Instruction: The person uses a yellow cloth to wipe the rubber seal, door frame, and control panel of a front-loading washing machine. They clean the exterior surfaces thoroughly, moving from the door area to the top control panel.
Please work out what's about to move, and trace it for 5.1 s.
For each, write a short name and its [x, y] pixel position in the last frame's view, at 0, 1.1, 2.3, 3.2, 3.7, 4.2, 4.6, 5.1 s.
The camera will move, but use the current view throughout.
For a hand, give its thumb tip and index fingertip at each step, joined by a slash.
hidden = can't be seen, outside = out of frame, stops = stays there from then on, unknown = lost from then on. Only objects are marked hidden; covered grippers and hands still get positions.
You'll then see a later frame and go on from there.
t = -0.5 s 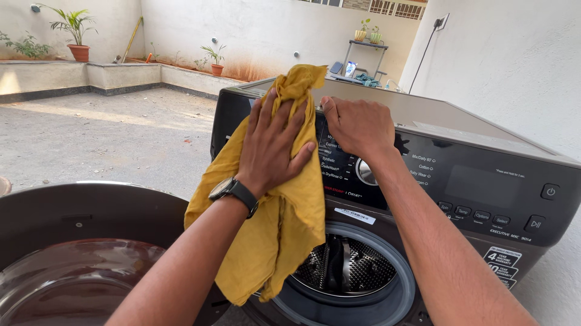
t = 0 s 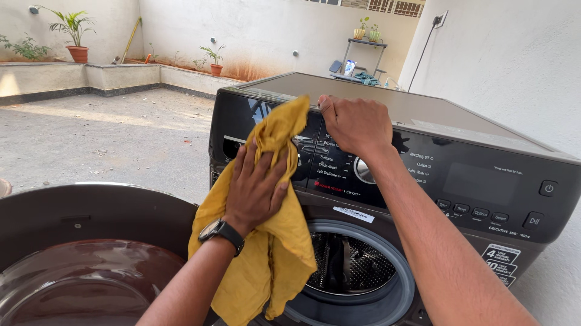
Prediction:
yellow cloth: [268, 226] [283, 237] [272, 232] [268, 230] [248, 228] [273, 240] [248, 227] [263, 235]
left hand: [286, 182]/[286, 154] [308, 187]/[282, 171] [307, 186]/[281, 170] [283, 183]/[276, 169] [254, 170]/[248, 162] [285, 183]/[282, 170] [248, 172]/[246, 160] [269, 183]/[276, 169]

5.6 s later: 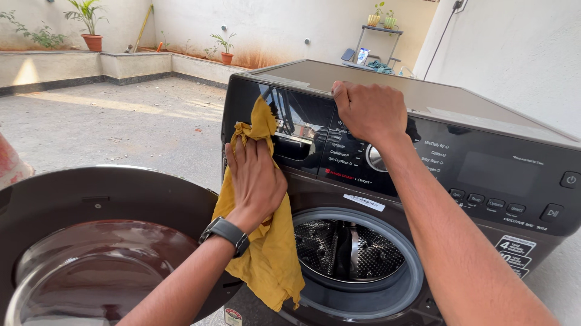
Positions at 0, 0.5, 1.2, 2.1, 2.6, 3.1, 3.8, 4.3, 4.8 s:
yellow cloth: [268, 226] [265, 232] [263, 225] [261, 219] [251, 202] [253, 208] [253, 202] [256, 199] [256, 198]
left hand: [274, 172]/[260, 139] [274, 182]/[291, 147] [268, 176]/[266, 136] [258, 174]/[249, 141] [240, 142]/[228, 107] [243, 148]/[237, 112] [248, 135]/[248, 93] [250, 123]/[248, 95] [260, 117]/[232, 88]

